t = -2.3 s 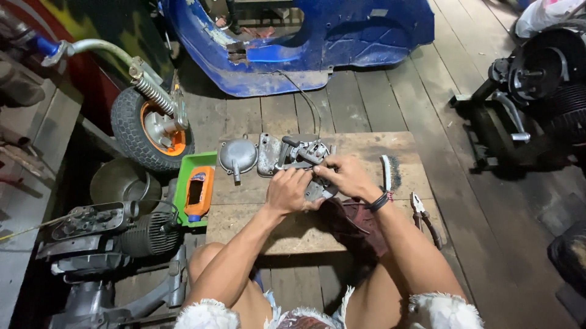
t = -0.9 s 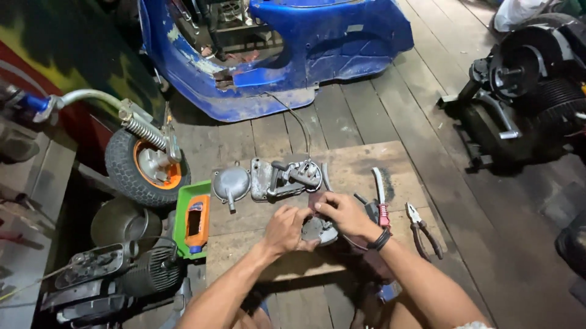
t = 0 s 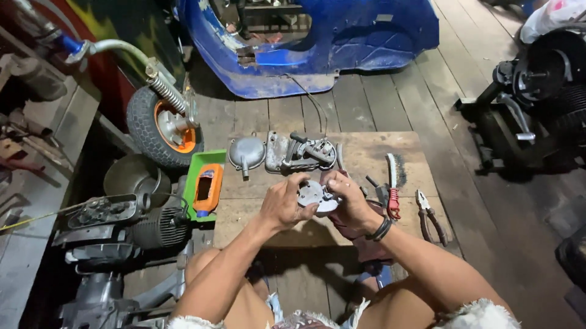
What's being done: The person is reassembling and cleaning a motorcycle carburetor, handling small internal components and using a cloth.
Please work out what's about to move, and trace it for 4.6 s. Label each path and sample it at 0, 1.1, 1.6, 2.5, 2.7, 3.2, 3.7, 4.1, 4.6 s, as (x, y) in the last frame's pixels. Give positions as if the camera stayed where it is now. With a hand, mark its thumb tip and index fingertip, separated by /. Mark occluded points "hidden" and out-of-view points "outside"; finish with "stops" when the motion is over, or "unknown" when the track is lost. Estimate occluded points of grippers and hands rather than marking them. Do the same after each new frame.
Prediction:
left hand: (317, 208)/(306, 176) (314, 214)/(318, 183) (321, 203)/(318, 178) (320, 205)/(314, 183) (322, 201)/(312, 181) (320, 208)/(314, 185) (323, 201)/(313, 182) (316, 204)/(321, 172) (323, 204)/(325, 174)
right hand: (329, 179)/(326, 183) (326, 192)/(330, 193) (330, 188)/(333, 187) (335, 187)/(338, 186) (333, 186)/(336, 186) (328, 192)/(333, 190) (332, 187)/(333, 188) (334, 183)/(335, 183) (330, 181)/(328, 181)

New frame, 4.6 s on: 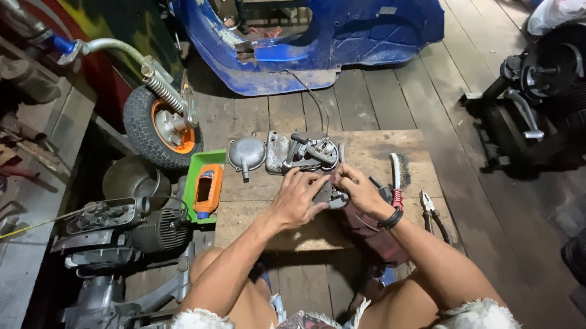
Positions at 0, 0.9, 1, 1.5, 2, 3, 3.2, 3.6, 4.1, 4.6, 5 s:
round silver metal carburetor part: (330, 195) (328, 194) (327, 194) (332, 198) (322, 194) (329, 186) (327, 184) (326, 182) (314, 181) stops
left hand: (327, 206)/(329, 175) (333, 200)/(317, 179) (332, 199)/(315, 179) (337, 212)/(329, 179) (333, 209)/(308, 184) (328, 204)/(320, 173) (328, 199)/(316, 172) (330, 196)/(314, 174) (315, 186)/(300, 159) (318, 185)/(300, 158) (320, 185)/(302, 153)
right hand: (335, 182)/(333, 183) (330, 180)/(335, 179) (331, 181)/(335, 180) (343, 170)/(347, 184) (329, 180)/(339, 185) (342, 166)/(343, 174) (338, 168)/(340, 169) (338, 165)/(339, 168) (322, 190)/(323, 170) (323, 186)/(325, 173) (327, 184)/(328, 173)

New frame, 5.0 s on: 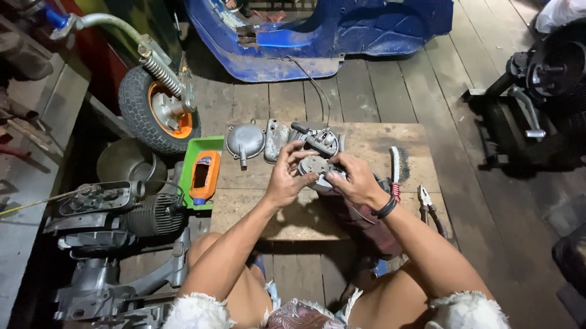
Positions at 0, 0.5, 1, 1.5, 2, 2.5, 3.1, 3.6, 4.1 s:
round silver metal carburetor part: (318, 171) (322, 151) (304, 165) (312, 174) (312, 177) (311, 176) (313, 180) (313, 181) (311, 176)
left hand: (321, 175)/(304, 142) (309, 163)/(308, 144) (283, 143)/(288, 137) (303, 151)/(314, 154) (307, 153)/(314, 159) (305, 154)/(313, 162) (312, 160)/(311, 168) (314, 162)/(315, 166) (315, 163)/(311, 162)
right hand: (328, 175)/(329, 163) (336, 156)/(334, 152) (322, 164)/(321, 148) (325, 166)/(326, 160) (316, 184)/(328, 170) (313, 182)/(328, 172) (314, 182)/(329, 169) (316, 177)/(324, 165) (317, 181)/(324, 163)

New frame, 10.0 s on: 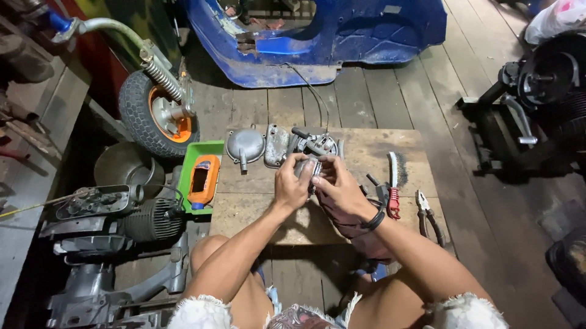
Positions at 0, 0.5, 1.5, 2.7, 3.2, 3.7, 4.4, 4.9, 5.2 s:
right hand: (310, 178)/(318, 160) (316, 179)/(326, 165) (316, 187)/(323, 159) (315, 182)/(322, 161) (315, 185)/(318, 164) (315, 174)/(320, 161) (317, 181)/(321, 164) (327, 169)/(322, 168) (316, 181)/(321, 161)

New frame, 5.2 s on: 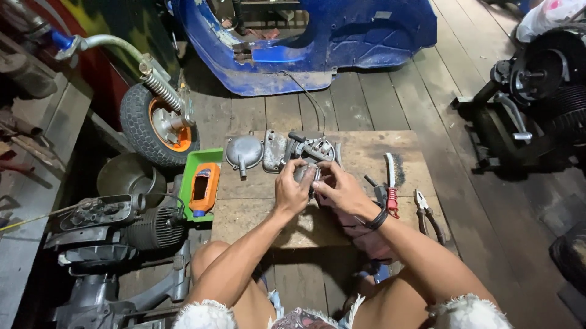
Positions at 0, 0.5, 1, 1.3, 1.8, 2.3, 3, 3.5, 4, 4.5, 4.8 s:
left hand: (314, 170)/(307, 165) (307, 169)/(306, 167) (311, 171)/(308, 167) (312, 170)/(307, 166) (310, 171)/(308, 167) (307, 167)/(306, 167) (302, 165)/(307, 170) (309, 167)/(308, 169) (307, 169)/(303, 167) (306, 165)/(305, 168) (315, 170)/(308, 167)

